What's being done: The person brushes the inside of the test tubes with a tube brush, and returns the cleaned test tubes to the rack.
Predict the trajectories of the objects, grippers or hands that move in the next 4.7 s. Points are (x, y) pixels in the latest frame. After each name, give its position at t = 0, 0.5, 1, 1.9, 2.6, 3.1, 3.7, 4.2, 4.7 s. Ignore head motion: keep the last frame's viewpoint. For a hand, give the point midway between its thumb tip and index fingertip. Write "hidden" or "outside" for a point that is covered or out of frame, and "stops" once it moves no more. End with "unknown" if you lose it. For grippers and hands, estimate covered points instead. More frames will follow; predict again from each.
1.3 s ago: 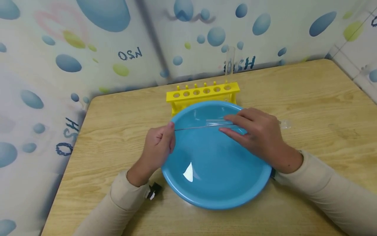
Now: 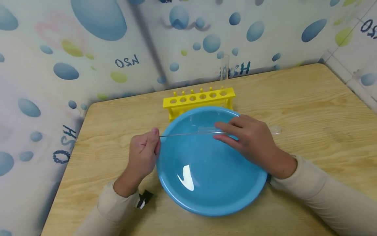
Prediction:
wire tube brush: (204, 133) (196, 134) (186, 138) (176, 139) (169, 139) (168, 140) (174, 138) (173, 140) (168, 141)
clear glass test tube: (240, 131) (239, 132) (238, 133) (237, 134) (239, 134) (247, 132) (258, 132) stops
left hand: (153, 142) (144, 145) (134, 150) (119, 151) (112, 152) (109, 153) (113, 151) (114, 152) (108, 154)
right hand: (213, 134) (213, 136) (212, 137) (211, 138) (211, 138) (215, 137) (226, 136) stops

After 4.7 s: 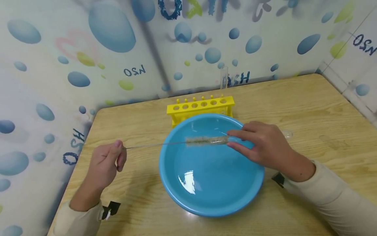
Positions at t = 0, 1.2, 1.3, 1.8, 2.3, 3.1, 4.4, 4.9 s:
wire tube brush: (171, 144) (154, 148) (154, 149) (179, 165) (198, 165) stops
clear glass test tube: (253, 138) (256, 133) (255, 133) (256, 130) (253, 131) (242, 98) (189, 90) (191, 97)
left hand: (116, 154) (95, 155) (96, 155) (136, 153) (162, 145) stops
right hand: (226, 141) (230, 138) (231, 137) (233, 133) (234, 133) (233, 100) (187, 88) (190, 94)

